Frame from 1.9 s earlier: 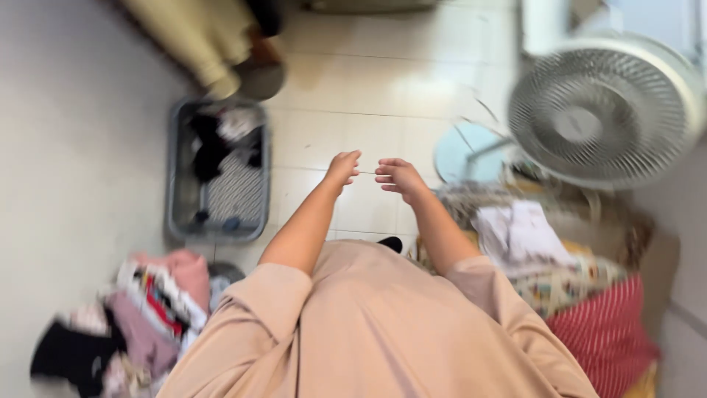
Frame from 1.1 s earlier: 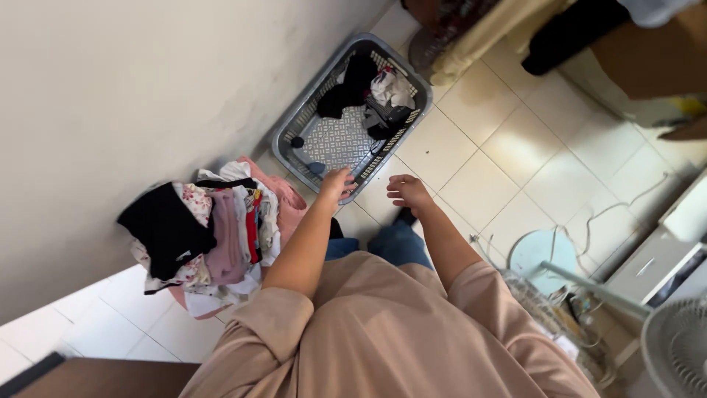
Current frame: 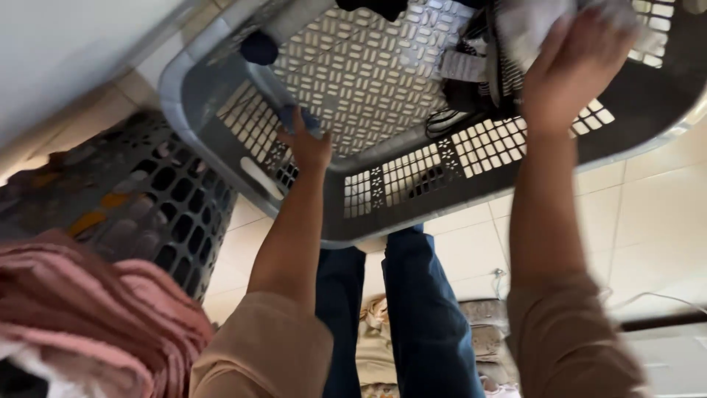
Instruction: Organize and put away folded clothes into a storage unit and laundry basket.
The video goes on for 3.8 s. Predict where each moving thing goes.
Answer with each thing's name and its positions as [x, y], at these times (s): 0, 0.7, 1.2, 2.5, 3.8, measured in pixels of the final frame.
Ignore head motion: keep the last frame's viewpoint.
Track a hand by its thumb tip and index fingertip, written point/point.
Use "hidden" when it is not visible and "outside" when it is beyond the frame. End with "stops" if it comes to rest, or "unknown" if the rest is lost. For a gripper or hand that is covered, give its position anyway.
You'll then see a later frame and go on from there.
crumpled white garment with red print: [532, 28] [456, 56] [431, 155] [496, 104] [434, 30]
folded black garment: [373, 8] [373, 8] [373, 8] [647, 139] [472, 128]
rolled blue socks: [298, 118] [323, 70] [313, 70] [485, 125] [404, 66]
rolled dark navy socks: [258, 48] [290, 50] [268, 42] [460, 91] [375, 28]
left hand: [328, 132]/[294, 105] [335, 75]/[272, 40] [321, 75]/[281, 31] [481, 148]/[493, 92] [423, 54]/[394, 11]
right hand: [567, 26]/[579, 9] [468, 23]/[491, 4] [449, 123]/[481, 80] [680, 142]/[705, 126] [526, 89]/[592, 70]

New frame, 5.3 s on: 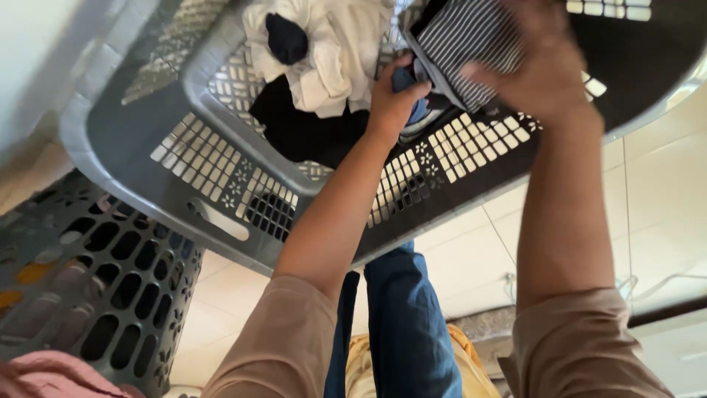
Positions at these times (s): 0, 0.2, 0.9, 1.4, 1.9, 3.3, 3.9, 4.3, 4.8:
rolled blue socks: [409, 91] [422, 92] [358, 84] [346, 93] [345, 94] hidden hidden hidden hidden
folded striped boxer briefs: [470, 50] [469, 54] [490, 96] stops
stack of folded multicoloured underwear: hidden hidden hidden outside outside [396, 65] [392, 75] [422, 73] [408, 85]
left hand: [426, 86]/[412, 58] [440, 94]/[423, 63] [375, 78]/[341, 41] [350, 104]/[323, 56] [349, 92]/[328, 51] [385, 104]/[378, 82] [369, 110]/[364, 79] [364, 113]/[340, 65] [379, 134]/[356, 65]
right hand: [469, 78]/outside [479, 44]/outside unknown

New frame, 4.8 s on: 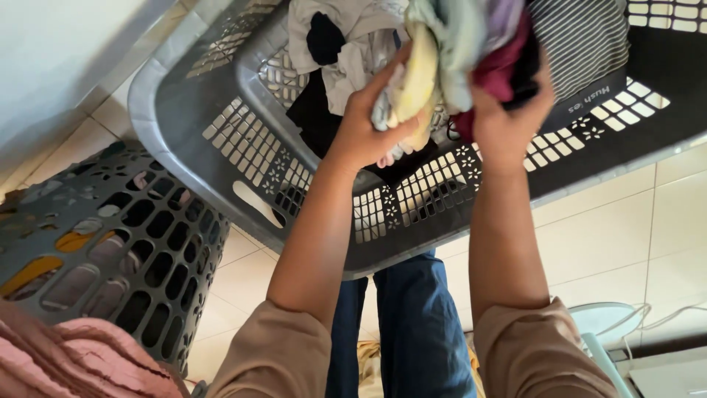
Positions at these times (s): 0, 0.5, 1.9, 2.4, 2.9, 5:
crumpled white garment with red print: [348, 50] [348, 50] [348, 50] [348, 50] [348, 50] [311, 82]
stack of folded multicoloured underwear: [458, 66] [434, 62] [418, 52] outside [477, 7] [477, 7]
left hand: [422, 117]/[406, 47] [402, 116]/[392, 33] [376, 69]/[369, 22] outside [359, 16]/outside [322, 118]/[294, 115]
right hand: [465, 82]/[512, 38] [413, 97]/[462, 43] [386, 129]/[454, 34] unknown

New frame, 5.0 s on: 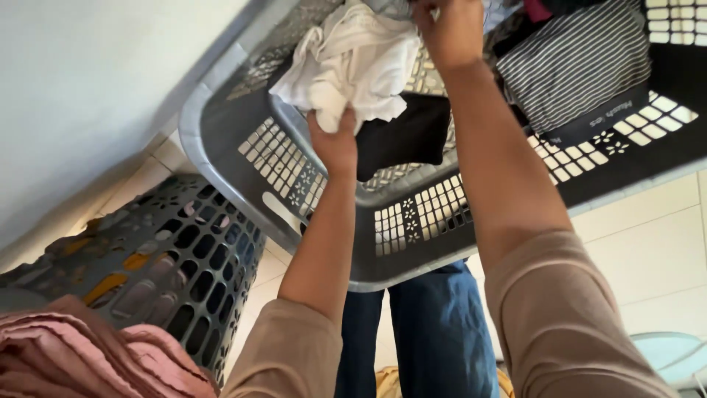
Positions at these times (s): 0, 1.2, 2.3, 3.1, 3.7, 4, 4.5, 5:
crumpled white garment with red print: [348, 66] [394, 348] outside hidden hidden outside outside hidden
folded black garment: [403, 135] outside outside outside outside outside outside hidden
left hand: [350, 105]/[320, 98] outside/[385, 334] outside unknown

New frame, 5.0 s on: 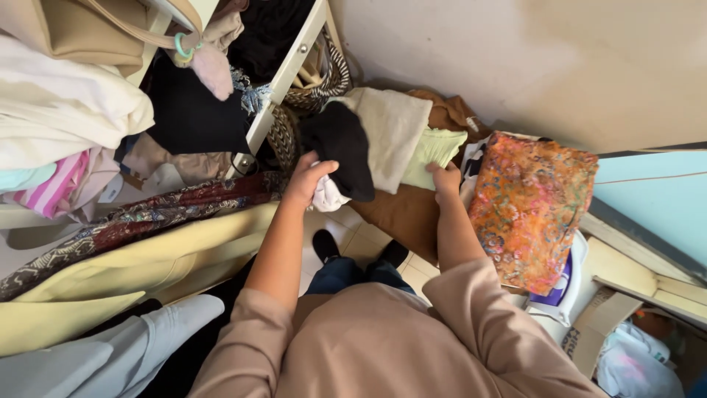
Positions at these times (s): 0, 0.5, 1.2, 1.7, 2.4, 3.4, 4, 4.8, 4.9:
crumpled white garment with red print: [328, 193] [351, 189] [330, 212] [363, 207] [386, 226] [325, 362] outside outside outside
folded black garment: [340, 146] [401, 152] [371, 188] stops
folded light green cloth: [434, 156] [484, 153] [387, 175] stops
left hand: [331, 163]/[337, 151] [374, 163]/[375, 153] [314, 166]/[332, 176] [332, 156]/[335, 146] [361, 224]/[330, 165] [309, 354]/[305, 317] outside outside outside
right hand: [431, 164]/[433, 158] [490, 162]/[499, 144] [394, 206]/[418, 176] [430, 196]/[427, 197] [404, 186]/[390, 184] [277, 365]/[277, 351] outside outside outside

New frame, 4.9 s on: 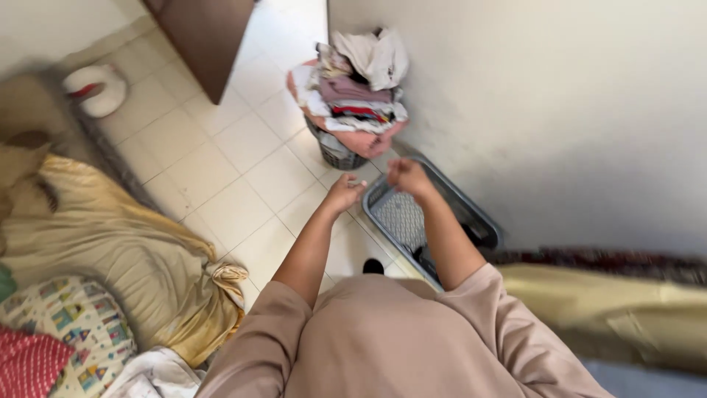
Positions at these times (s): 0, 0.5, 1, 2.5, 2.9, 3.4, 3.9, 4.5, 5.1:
left hand: [367, 181]/[357, 174] [467, 271]/[462, 258] outside outside outside outside outside outside outside
right hand: [391, 170]/[388, 164] [469, 273]/[471, 266] outside outside outside outside outside outside outside

